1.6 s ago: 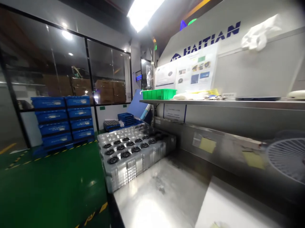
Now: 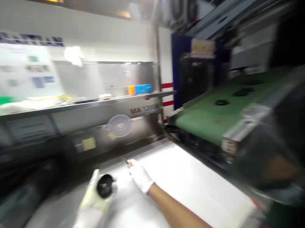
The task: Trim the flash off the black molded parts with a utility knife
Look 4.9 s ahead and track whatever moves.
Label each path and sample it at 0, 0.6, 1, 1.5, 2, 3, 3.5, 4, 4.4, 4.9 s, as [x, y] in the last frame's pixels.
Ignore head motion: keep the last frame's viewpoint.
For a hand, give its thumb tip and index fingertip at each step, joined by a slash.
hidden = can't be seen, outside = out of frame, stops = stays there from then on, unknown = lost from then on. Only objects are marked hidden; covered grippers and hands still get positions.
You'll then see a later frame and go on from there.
black round molded part: [105, 186] [102, 193] [103, 195] stops
slim metal utility knife: [133, 178] [114, 188] [112, 195] [110, 198] [113, 194] [111, 198] [112, 198] [113, 195] [107, 205] [109, 202]
left hand: [105, 173]/[108, 169] [101, 177]/[102, 180] [102, 180]/[103, 180] [100, 182]/[100, 182] [102, 180]/[104, 178] [99, 179]/[99, 181] [100, 180]/[100, 181] [98, 181]/[98, 182] [98, 181]/[97, 182] [99, 183]/[98, 179]

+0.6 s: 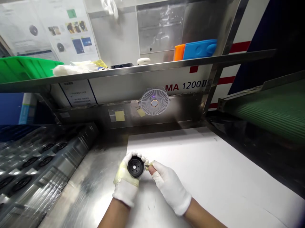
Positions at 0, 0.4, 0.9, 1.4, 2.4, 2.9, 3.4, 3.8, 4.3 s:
slim metal utility knife: [147, 166] [144, 171] [143, 173] [145, 170] [143, 173] [144, 173] [145, 172] [139, 178] [141, 176]
right hand: [150, 167]/[151, 175] [148, 172]/[145, 179] [146, 175]/[146, 182] [149, 171]/[145, 176] [147, 174]/[145, 183] [148, 173]/[146, 181] [148, 174]/[146, 183] [144, 177]/[145, 187] [144, 177]/[143, 186]

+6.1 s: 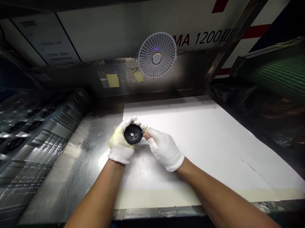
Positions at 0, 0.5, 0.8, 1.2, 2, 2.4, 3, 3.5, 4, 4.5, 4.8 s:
black round molded part: [133, 134] [134, 135] [134, 136] [135, 136] [134, 136] [132, 134] [129, 131] [131, 145] [134, 149] stops
slim metal utility knife: [143, 133] [143, 138] [144, 134] [144, 134] [144, 134] [141, 136] [137, 136] [140, 150] [145, 148] [143, 154] [145, 152]
left hand: [133, 119]/[136, 119] [134, 121]/[137, 120] [135, 121]/[138, 120] [136, 121]/[138, 121] [134, 122]/[137, 120] [130, 119]/[131, 120] [126, 117]/[128, 115] [127, 128]/[128, 129] [130, 134]/[134, 130] [130, 133]/[130, 134] [131, 133]/[131, 134]
right hand: [147, 133]/[142, 133] [146, 137]/[149, 143] [148, 136]/[147, 139] [149, 137]/[149, 140] [148, 135]/[148, 139] [144, 138]/[144, 142] [140, 136]/[137, 141] [143, 151]/[142, 154] [148, 152]/[143, 152] [145, 157]/[144, 163] [147, 155]/[147, 161]

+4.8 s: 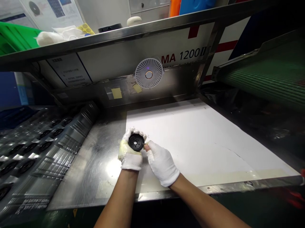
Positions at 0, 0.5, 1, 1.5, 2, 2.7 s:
left hand: [133, 129]/[132, 131] [131, 132]/[134, 127] [131, 134]/[133, 128] [128, 131]/[130, 132] [129, 132]/[131, 134] [126, 133]/[128, 134]

